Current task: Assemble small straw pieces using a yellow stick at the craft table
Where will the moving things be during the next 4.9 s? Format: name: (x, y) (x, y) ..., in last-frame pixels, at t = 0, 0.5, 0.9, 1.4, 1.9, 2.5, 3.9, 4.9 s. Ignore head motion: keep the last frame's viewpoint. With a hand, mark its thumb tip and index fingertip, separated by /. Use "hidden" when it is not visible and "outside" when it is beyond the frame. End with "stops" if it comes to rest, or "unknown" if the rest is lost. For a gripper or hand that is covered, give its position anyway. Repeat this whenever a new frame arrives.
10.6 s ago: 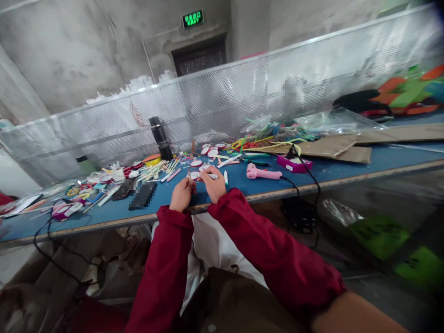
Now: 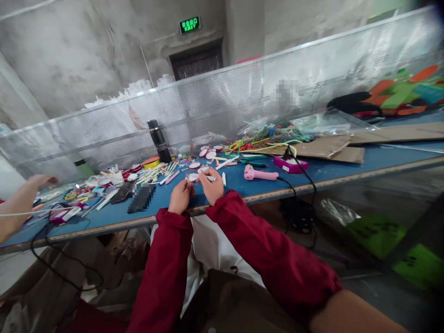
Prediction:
wooden craft stick: (188, 180) (188, 180) (187, 179) (189, 182) (186, 179) (188, 182) (188, 176) (199, 184)
left hand: (191, 183)/(194, 187) (191, 183)/(194, 188) (190, 181)/(193, 185) (194, 184)/(196, 188) (193, 183)/(195, 186) (192, 184)/(195, 187) (195, 182)/(199, 188) (197, 194)/(200, 199)
right hand: (201, 174)/(201, 178) (201, 175)/(202, 178) (194, 177)/(194, 175) (193, 181)/(193, 176) (202, 169)/(196, 171) (198, 176)/(199, 178) (194, 181)/(197, 174) (196, 178)/(203, 177)

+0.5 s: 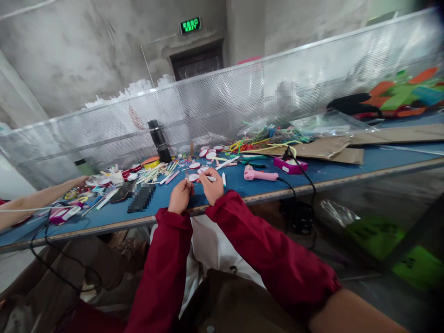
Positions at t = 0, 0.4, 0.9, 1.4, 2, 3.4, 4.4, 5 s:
wooden craft stick: (188, 180) (187, 179) (189, 182) (186, 179) (188, 182) (188, 176) (199, 185) (199, 194)
left hand: (191, 183)/(193, 188) (190, 181)/(192, 186) (194, 184)/(196, 188) (193, 183)/(195, 186) (191, 184)/(194, 188) (194, 182)/(199, 188) (197, 194)/(200, 199) (200, 189)/(202, 201)
right hand: (201, 175)/(201, 178) (194, 177)/(193, 175) (193, 182)/(193, 176) (202, 169)/(196, 171) (198, 176)/(198, 178) (194, 181)/(197, 175) (196, 178)/(203, 177) unknown

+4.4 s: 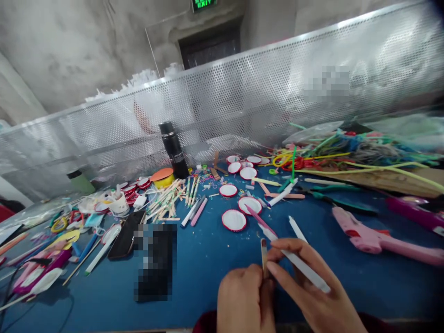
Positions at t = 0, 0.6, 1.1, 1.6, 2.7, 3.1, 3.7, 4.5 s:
white marker pen: (295, 259) (294, 259) (294, 259) (292, 252) (260, 226) (279, 233) (287, 243) (283, 241)
wooden craft stick: (265, 261) (266, 280) (265, 260) (268, 256) (235, 229) (240, 240) (239, 242) (245, 246)
left hand: (261, 279)/(268, 289) (274, 278)/(270, 292) (275, 276)/(276, 288) (270, 279)/(267, 284) (255, 236)/(251, 246) (258, 247)/(252, 247) (257, 250)/(251, 246) (256, 259)/(254, 255)

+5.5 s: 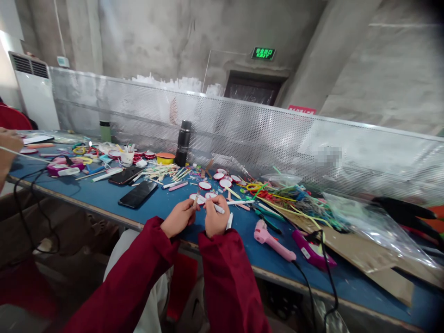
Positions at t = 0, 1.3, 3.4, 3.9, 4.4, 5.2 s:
right hand: (210, 200)/(210, 205) (210, 199)/(210, 205) (195, 198)/(204, 196) (198, 198)/(206, 196) (198, 198)/(208, 197) (202, 197)/(210, 197)

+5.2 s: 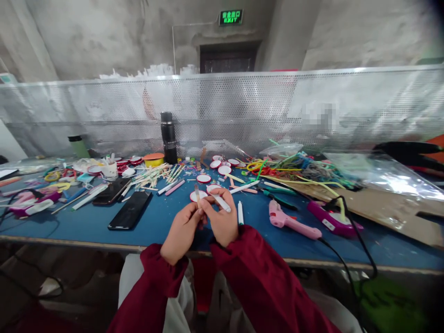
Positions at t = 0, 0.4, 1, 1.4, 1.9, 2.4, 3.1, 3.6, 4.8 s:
white marker pen: (219, 200) (222, 210) stops
right hand: (202, 198)/(212, 194) (216, 201)/(214, 197) (214, 202)/(213, 210) stops

